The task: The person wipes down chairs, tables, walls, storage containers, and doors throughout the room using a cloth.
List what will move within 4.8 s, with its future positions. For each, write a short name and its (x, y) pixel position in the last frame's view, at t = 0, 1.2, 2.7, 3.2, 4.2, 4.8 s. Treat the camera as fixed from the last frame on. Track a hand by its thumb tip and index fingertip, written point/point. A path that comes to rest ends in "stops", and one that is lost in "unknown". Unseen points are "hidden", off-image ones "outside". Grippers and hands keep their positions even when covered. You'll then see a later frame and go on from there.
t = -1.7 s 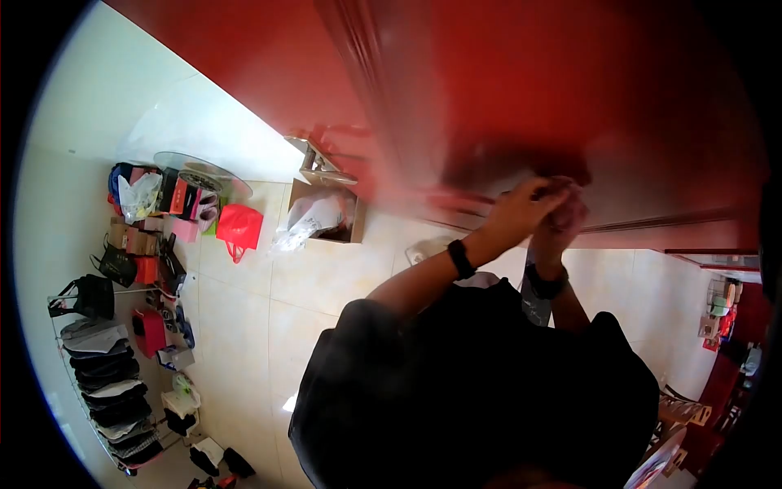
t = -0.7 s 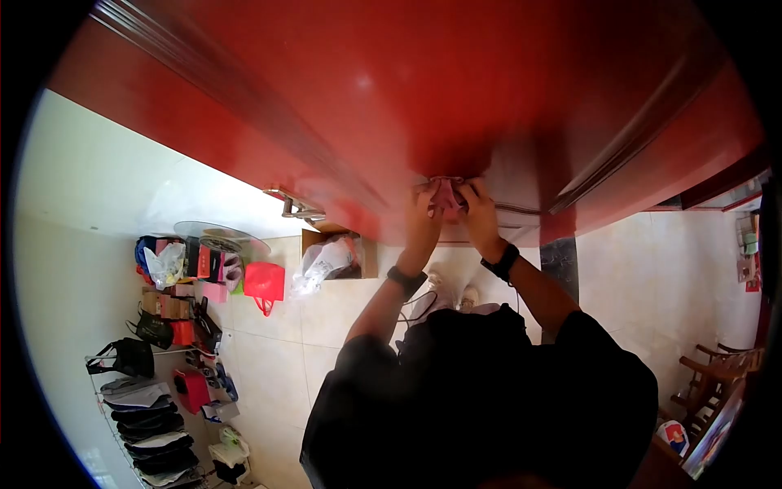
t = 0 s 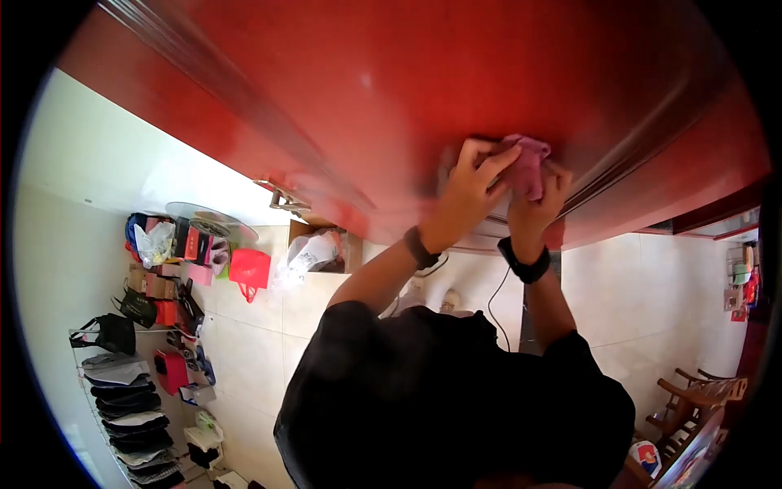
pink cleaning cloth: (528, 164) (278, 147) (268, 167) (167, 121) (235, 148) (267, 160)
left hand: (505, 176)/(517, 148) (269, 162)/(253, 139) (262, 175)/(252, 155) (166, 127)/(147, 111) (230, 160)/(215, 139) (261, 169)/(249, 147)
right hand: (520, 173)/(530, 160) (291, 149)/(288, 138) (280, 172)/(273, 161) (177, 121)/(162, 110) (248, 151)/(240, 137) (279, 167)/(275, 154)

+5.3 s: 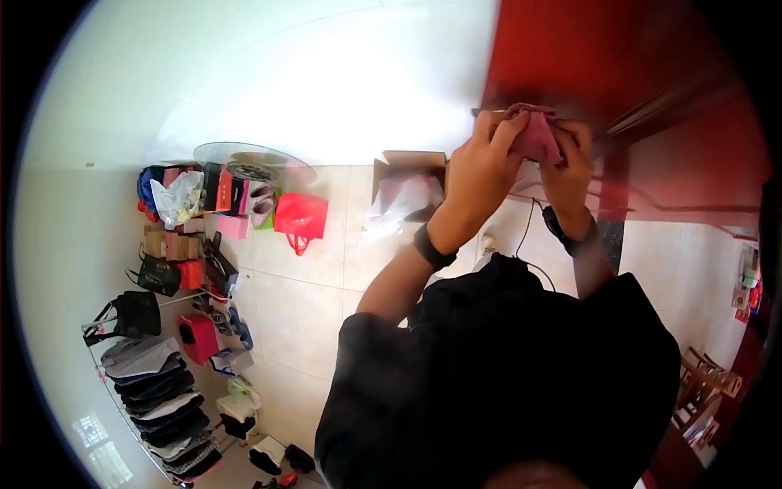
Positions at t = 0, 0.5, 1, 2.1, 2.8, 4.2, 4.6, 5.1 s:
pink cleaning cloth: (535, 134) (296, 154) (258, 29) (241, 42) outside (165, 10) (240, 57) (226, 36)
left hand: (517, 150)/(523, 119) (296, 168)/(284, 144) (255, 51)/(244, 26) (221, 53)/(213, 36) (248, 7)/outside (165, 20)/(151, 11) (236, 64)/(228, 54) (222, 44)/(210, 32)
right hand: (540, 142)/(543, 123) (310, 166)/(295, 142) (271, 40)/(255, 17) (256, 47)/(262, 30) (274, 3)/outside (172, 16)/(161, 4) (246, 60)/(239, 50) (240, 37)/(226, 25)

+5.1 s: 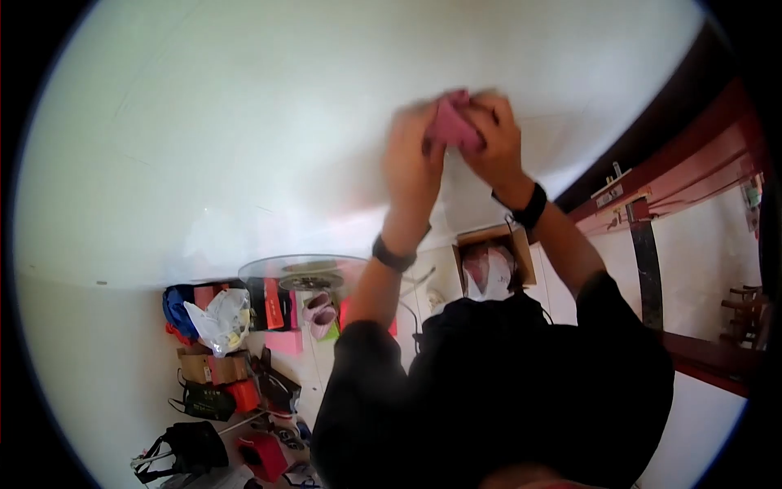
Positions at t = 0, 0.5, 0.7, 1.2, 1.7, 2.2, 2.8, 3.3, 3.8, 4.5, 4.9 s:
pink cleaning cloth: (453, 122) (526, 109) (517, 148) (600, 84) (591, 131) (537, 201) (475, 339) (404, 385) (447, 470) outside outside
left hand: (437, 132)/(434, 109) (503, 122)/(512, 95) (502, 159)/(506, 137) (590, 95)/(599, 69) (581, 137)/(589, 117) (537, 212)/(532, 200) (467, 342)/(469, 330) (402, 395)/(395, 388) (454, 477)/(445, 477) outside outside
right hand: (464, 128)/(458, 106) (528, 119)/(533, 96) (518, 155)/(522, 137) (595, 94)/(604, 73) (571, 140)/(582, 124) (540, 206)/(540, 196) (477, 348)/(479, 337) (411, 385)/(409, 375) (452, 465)/(444, 464) outside outside

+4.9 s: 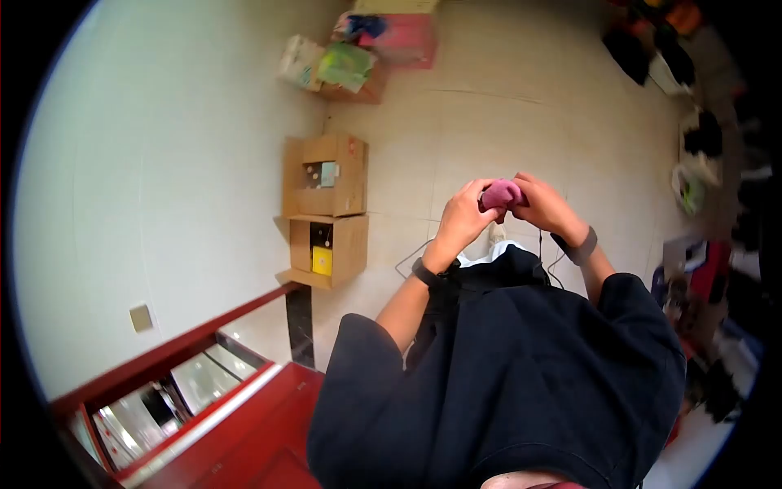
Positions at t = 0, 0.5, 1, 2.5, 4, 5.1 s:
pink cleaning cloth: (502, 197) (314, 126) (205, 123) (157, 237) (108, 166) (127, 168)
left hand: (496, 211)/(493, 185) (312, 133)/(302, 116) (205, 124)/(191, 124) (161, 246)/(152, 243) (111, 177)/(101, 171) (130, 178)/(121, 173)
right hand: (513, 208)/(508, 193) (320, 142)/(314, 123) (218, 122)/(199, 122) (161, 230)/(151, 236) (113, 162)/(99, 164) (129, 164)/(120, 165)

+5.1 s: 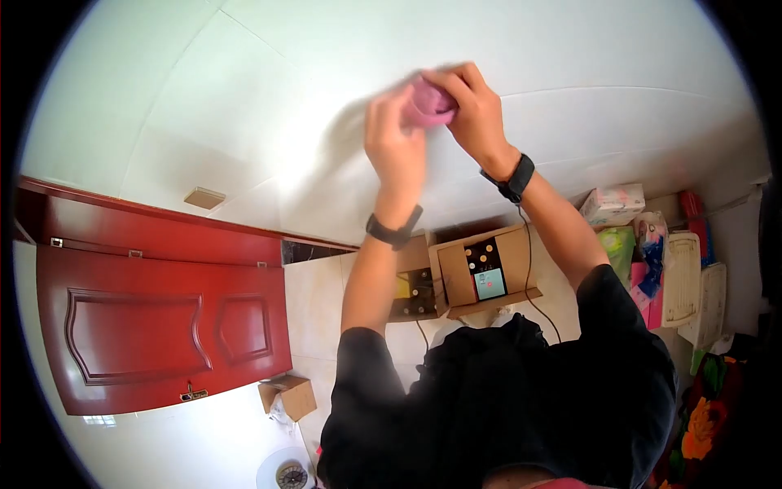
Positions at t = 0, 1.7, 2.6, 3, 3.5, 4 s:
pink cleaning cloth: (429, 103) (258, 180) (407, 308) (485, 342) (611, 357) (658, 353)
left hand: (407, 119)/(410, 90) (265, 166)/(255, 163) (405, 315)/(402, 308) (482, 347)/(481, 339) (607, 356)/(614, 348) (655, 351)/(663, 346)
right hand: (439, 100)/(428, 76) (268, 168)/(253, 163) (413, 310)/(411, 304) (488, 352)/(489, 338) (604, 367)/(611, 359) (653, 361)/(659, 356)

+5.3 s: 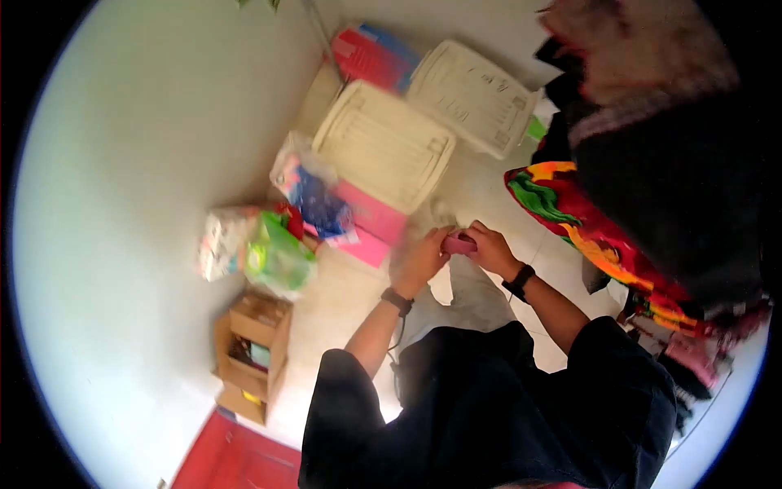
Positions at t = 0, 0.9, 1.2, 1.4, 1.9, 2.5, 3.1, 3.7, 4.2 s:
pink cleaning cloth: (459, 243) (402, 210) (370, 193) (380, 196) (415, 213) (388, 184) (396, 182) (395, 166) (379, 157)
left hand: (447, 249)/(452, 229) (398, 216)/(393, 210) (369, 198)/(366, 196) (378, 200)/(377, 201) (414, 216)/(412, 217) (386, 190)/(380, 186) (396, 186)/(392, 184) (394, 169)/(389, 167) (380, 161)/(377, 161)
right hand: (464, 248)/(462, 236) (408, 209)/(399, 203) (376, 191)/(370, 187) (384, 195)/(380, 192) (419, 205)/(411, 204) (392, 181)/(385, 178) (398, 183)/(394, 179) (399, 164)/(393, 160) (383, 156)/(379, 152)

